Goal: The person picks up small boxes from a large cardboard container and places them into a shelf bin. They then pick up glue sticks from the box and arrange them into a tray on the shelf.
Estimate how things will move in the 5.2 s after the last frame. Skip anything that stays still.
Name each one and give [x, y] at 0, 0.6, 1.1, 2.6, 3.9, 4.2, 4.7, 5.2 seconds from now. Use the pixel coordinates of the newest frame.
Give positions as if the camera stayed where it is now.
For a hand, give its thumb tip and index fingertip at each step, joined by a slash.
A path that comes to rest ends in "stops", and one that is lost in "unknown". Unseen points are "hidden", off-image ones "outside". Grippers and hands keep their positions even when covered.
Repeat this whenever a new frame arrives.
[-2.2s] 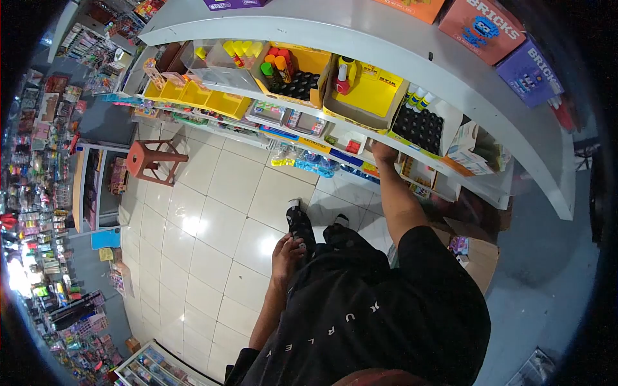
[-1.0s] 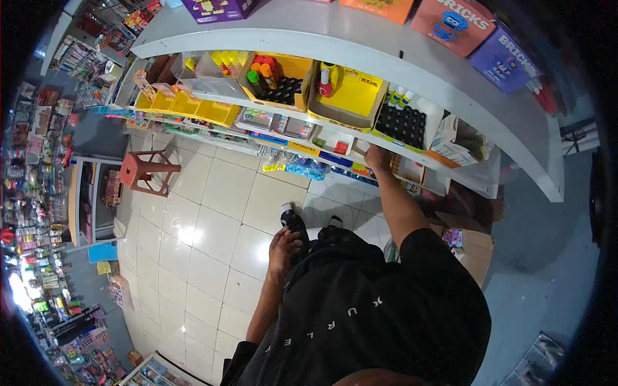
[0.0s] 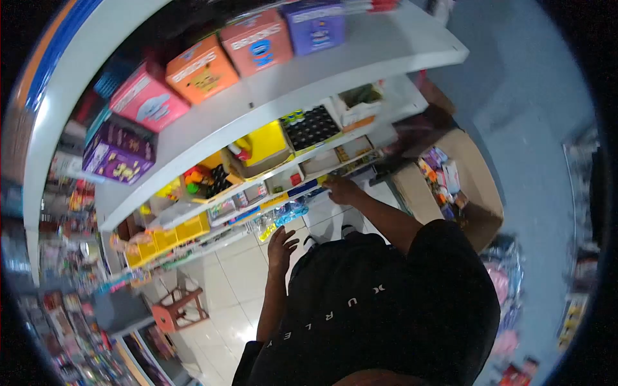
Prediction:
small white box: [324, 183] [398, 231] hidden hidden hidden hidden hidden hidden
small yellow and white glue sticks: hidden hidden hidden hidden [337, 220] [315, 233] [302, 248] [316, 248]
small yellow glue stick with dark end: hidden hidden hidden hidden [348, 231] [325, 244] [333, 247] [385, 153]
left hand: [282, 232]/[283, 227] [330, 203]/[333, 204] [375, 204]/[372, 204] [375, 240]/[371, 243] [323, 204]/[339, 198] [296, 220]/[312, 215] [291, 237]/[295, 242] [303, 238]/[308, 241]
right hand: [331, 195]/[326, 188] [401, 240]/[402, 234] [456, 220]/[455, 218] [415, 195]/[416, 191] [368, 232]/[370, 219] [331, 252]/[334, 242] [337, 244]/[337, 238] [387, 153]/[389, 151]

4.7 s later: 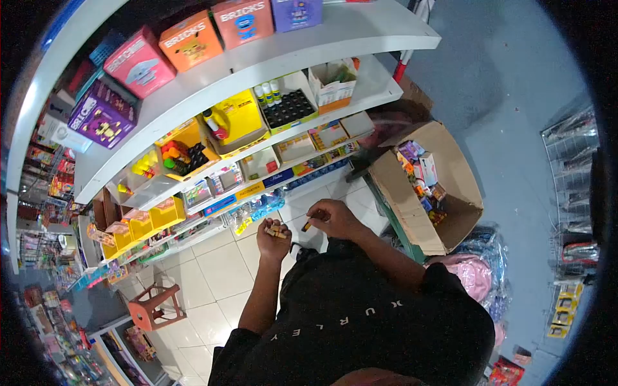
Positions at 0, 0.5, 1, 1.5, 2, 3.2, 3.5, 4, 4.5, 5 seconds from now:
small yellow and white glue sticks: [276, 231] [290, 230] [307, 235] [305, 231] [310, 187] [278, 237] [276, 262] [281, 269] [273, 251] [271, 213]
small yellow glue stick with dark end: [307, 226] [361, 141] [354, 136] hidden hidden hidden hidden hidden hidden hidden
small orange-yellow glue stick: hidden hidden hidden hidden [320, 191] [286, 237] [284, 260] [290, 266] [283, 249] [283, 211]
left hand: [265, 220]/[269, 224] [277, 220]/[282, 222] [292, 228]/[299, 228] [290, 225]/[297, 223] [296, 178]/[307, 168] [268, 229]/[271, 218] [265, 256]/[266, 246] [270, 267]/[270, 257] [263, 248]/[263, 233] [258, 208]/[265, 191]
right hand: [311, 223]/[311, 217] [363, 142]/[365, 140] [360, 130]/[359, 130] [362, 130]/[359, 130] [351, 151]/[350, 149] [305, 161]/[308, 159] [285, 145]/[287, 142] [281, 148]/[282, 139] [289, 154]/[290, 152] [315, 176]/[316, 174]

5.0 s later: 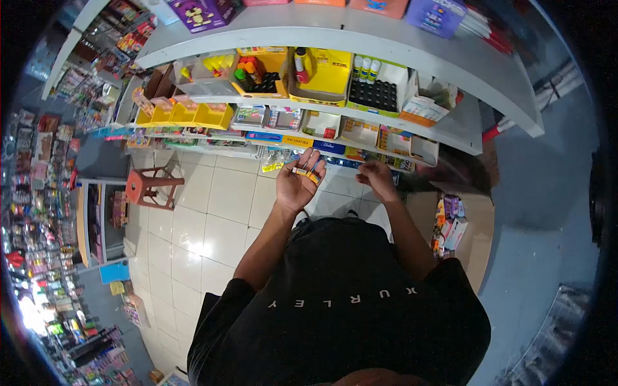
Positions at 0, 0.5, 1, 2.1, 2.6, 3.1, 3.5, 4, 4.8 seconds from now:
small yellow and white glue sticks: [301, 172] [320, 172] [321, 174] [305, 195] [302, 200] [303, 196] [322, 170] [350, 172] [364, 156]
small orange-yellow glue stick: [313, 178] [334, 175] [337, 179] [395, 143] hidden hidden hidden hidden hidden
left hand: [293, 160]/[309, 150] [316, 163]/[332, 153] [317, 165]/[332, 156] [303, 187]/[312, 176] [299, 193]/[308, 182] [299, 188]/[307, 176] [317, 162]/[332, 148] [347, 165]/[369, 166] [311, 168]/[334, 174]
right hand: [361, 167]/[363, 167] [342, 179]/[344, 175] [337, 189]/[336, 177] [394, 144]/[395, 140] [395, 131]/[399, 126] [397, 134]/[401, 125] [379, 164]/[384, 163] [358, 176]/[357, 171] [358, 158]/[360, 155]

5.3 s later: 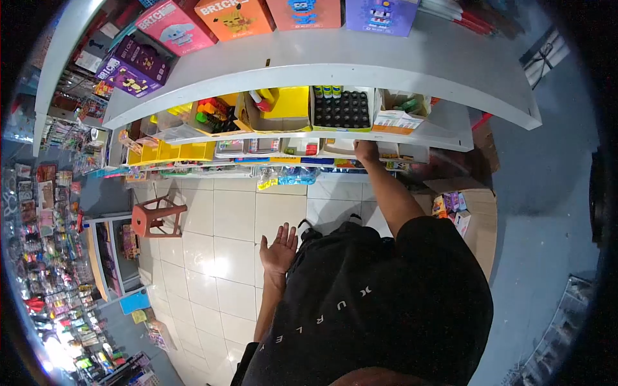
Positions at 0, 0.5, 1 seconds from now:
right hand: [354, 142]/[358, 140] [358, 147]/[354, 142] [361, 156]/[352, 149]

